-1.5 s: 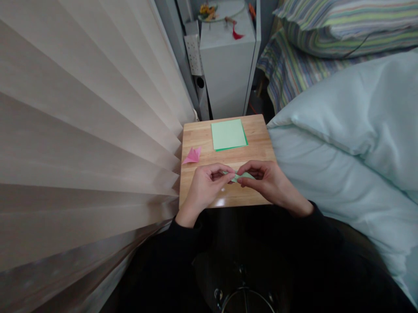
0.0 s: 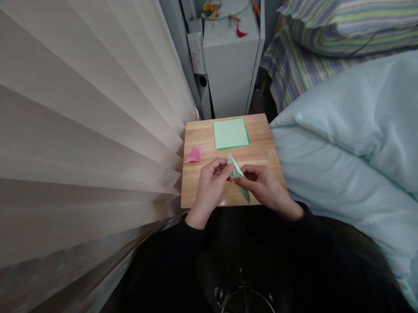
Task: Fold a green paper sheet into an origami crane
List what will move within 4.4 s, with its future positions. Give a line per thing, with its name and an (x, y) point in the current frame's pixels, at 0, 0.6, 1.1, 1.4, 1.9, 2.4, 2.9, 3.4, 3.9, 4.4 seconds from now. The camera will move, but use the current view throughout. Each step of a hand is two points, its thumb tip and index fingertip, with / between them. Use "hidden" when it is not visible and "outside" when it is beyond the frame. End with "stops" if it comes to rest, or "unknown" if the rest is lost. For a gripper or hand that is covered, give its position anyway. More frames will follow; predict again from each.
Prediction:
folded light green origami paper: (238, 176) (235, 179) (233, 179) (238, 185) (234, 190) (236, 191) (235, 189) (236, 194) (237, 190) (238, 190)
left hand: (238, 164)/(234, 169) (228, 159)/(225, 162) (236, 164)/(233, 167) (243, 169)/(241, 174) (244, 172)/(240, 177) (245, 171)/(242, 175) (245, 171)/(242, 176) (246, 173)/(244, 180) (246, 174)/(244, 177) (247, 179)/(245, 174)
right hand: (233, 180)/(233, 182) (232, 184)/(235, 189) (237, 169)/(237, 172) (238, 169)/(242, 170) (239, 170)/(244, 170) (240, 170)/(245, 174) (238, 174)/(245, 174) (242, 167)/(245, 175) (239, 168)/(244, 172) (243, 163)/(248, 173)

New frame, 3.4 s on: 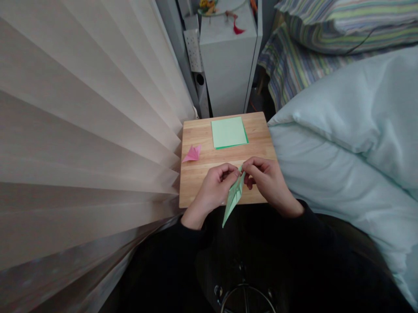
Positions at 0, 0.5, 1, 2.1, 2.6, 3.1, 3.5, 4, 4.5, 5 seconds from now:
folded light green origami paper: (234, 193) (235, 189) (236, 189) (231, 183) (231, 186) (232, 180) (236, 173) (236, 177) (231, 173) (235, 172)
left hand: (244, 172)/(242, 178) (244, 173)/(242, 176) (245, 178)/(244, 173) (242, 175)/(234, 169) (246, 182)/(237, 174) (242, 177)/(236, 172) (241, 173)/(238, 177) (235, 164)/(244, 177) (239, 169)/(236, 169) (242, 174)/(241, 168)
right hand: (241, 166)/(243, 174) (237, 167)/(242, 171) (241, 161)/(246, 171) (237, 172)/(241, 174) (236, 174)/(243, 178) (237, 167)/(243, 174) (240, 163)/(245, 168) (244, 163)/(248, 169) (240, 164)/(243, 168) (235, 170)/(243, 173)

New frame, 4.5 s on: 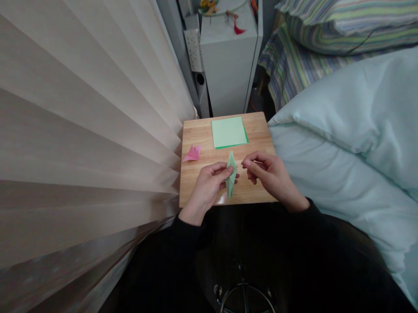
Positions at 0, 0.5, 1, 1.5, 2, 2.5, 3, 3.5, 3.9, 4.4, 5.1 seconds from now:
folded light green origami paper: (231, 173) (235, 171) (229, 187) (236, 184) (238, 182) (239, 183) (235, 168) (235, 174) (234, 175) (235, 169) (240, 169)
left hand: (239, 169)/(236, 169) (242, 173)/(241, 168) (238, 186)/(228, 178) (244, 198)/(239, 187) (245, 192)/(237, 187) (245, 192)/(240, 188) (242, 174)/(236, 169) (242, 178)/(239, 174) (240, 178)/(238, 178) (242, 175)/(236, 173) (242, 169)/(240, 166)
right hand: (240, 163)/(243, 167) (235, 169)/(243, 173) (237, 187)/(237, 186) (237, 191)/(243, 188) (240, 189)/(246, 183) (240, 191)/(250, 186) (235, 167)/(251, 157) (238, 174)/(246, 169) (239, 178)/(246, 175) (247, 160)/(247, 163) (238, 167)/(246, 170)

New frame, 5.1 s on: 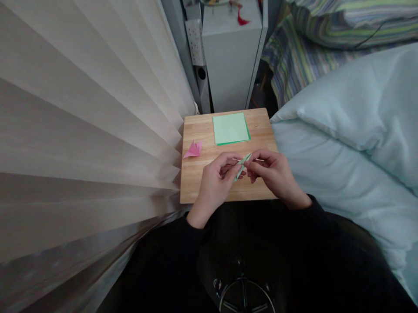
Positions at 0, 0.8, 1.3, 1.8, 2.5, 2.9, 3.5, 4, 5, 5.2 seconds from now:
folded light green origami paper: (242, 165) (242, 165) (237, 170) (233, 163) (237, 166) (241, 168) (238, 167) (240, 166) (238, 170) (239, 170)
left hand: (244, 166)/(243, 162) (247, 171)/(242, 169) (246, 168)/(235, 165) (242, 164)/(234, 165) (237, 161)/(229, 161) (237, 162)/(226, 166) (234, 161)/(226, 163) (218, 151)/(212, 157) (232, 158)/(227, 163) (217, 148)/(215, 157)
right hand: (241, 163)/(249, 166) (242, 163)/(250, 165) (242, 162)/(247, 164) (235, 167)/(237, 166) (239, 168)/(242, 175) (230, 173)/(234, 164) (234, 170)/(237, 177) (236, 168)/(239, 176) (232, 168)/(236, 175) (233, 166)/(238, 173)

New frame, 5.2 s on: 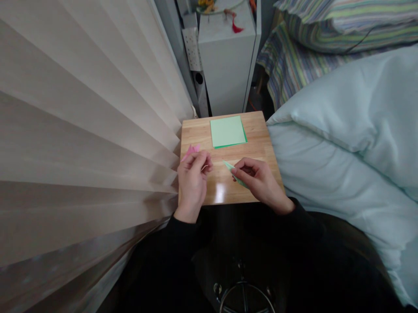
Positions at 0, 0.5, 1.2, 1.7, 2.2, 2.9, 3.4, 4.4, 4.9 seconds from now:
left hand: (213, 152)/(211, 160) (233, 163)/(228, 162) (231, 164)/(225, 161) (234, 165)/(227, 166) (232, 164)/(225, 164) (233, 164)/(227, 163) (235, 164)/(228, 165) (214, 153)/(211, 156) (237, 163)/(233, 166)
right hand: (230, 169)/(234, 177) (232, 172)/(229, 167) (230, 168)/(229, 176) (230, 170)/(229, 172) (231, 169)/(233, 174) (232, 167)/(232, 171) (232, 169)/(231, 175) (226, 176)/(232, 184) (234, 172)/(232, 176)

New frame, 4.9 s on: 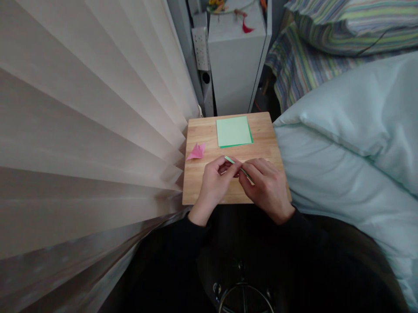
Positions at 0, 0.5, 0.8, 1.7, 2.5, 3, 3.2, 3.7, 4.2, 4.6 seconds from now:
left hand: (244, 162)/(240, 165) (243, 166)/(238, 164) (240, 163)/(235, 165) (238, 162)/(232, 162) (230, 157)/(227, 159) (239, 162)/(235, 163) (239, 161)/(235, 163) (232, 159)/(229, 163) (227, 155)/(223, 161) (223, 156)/(219, 161)

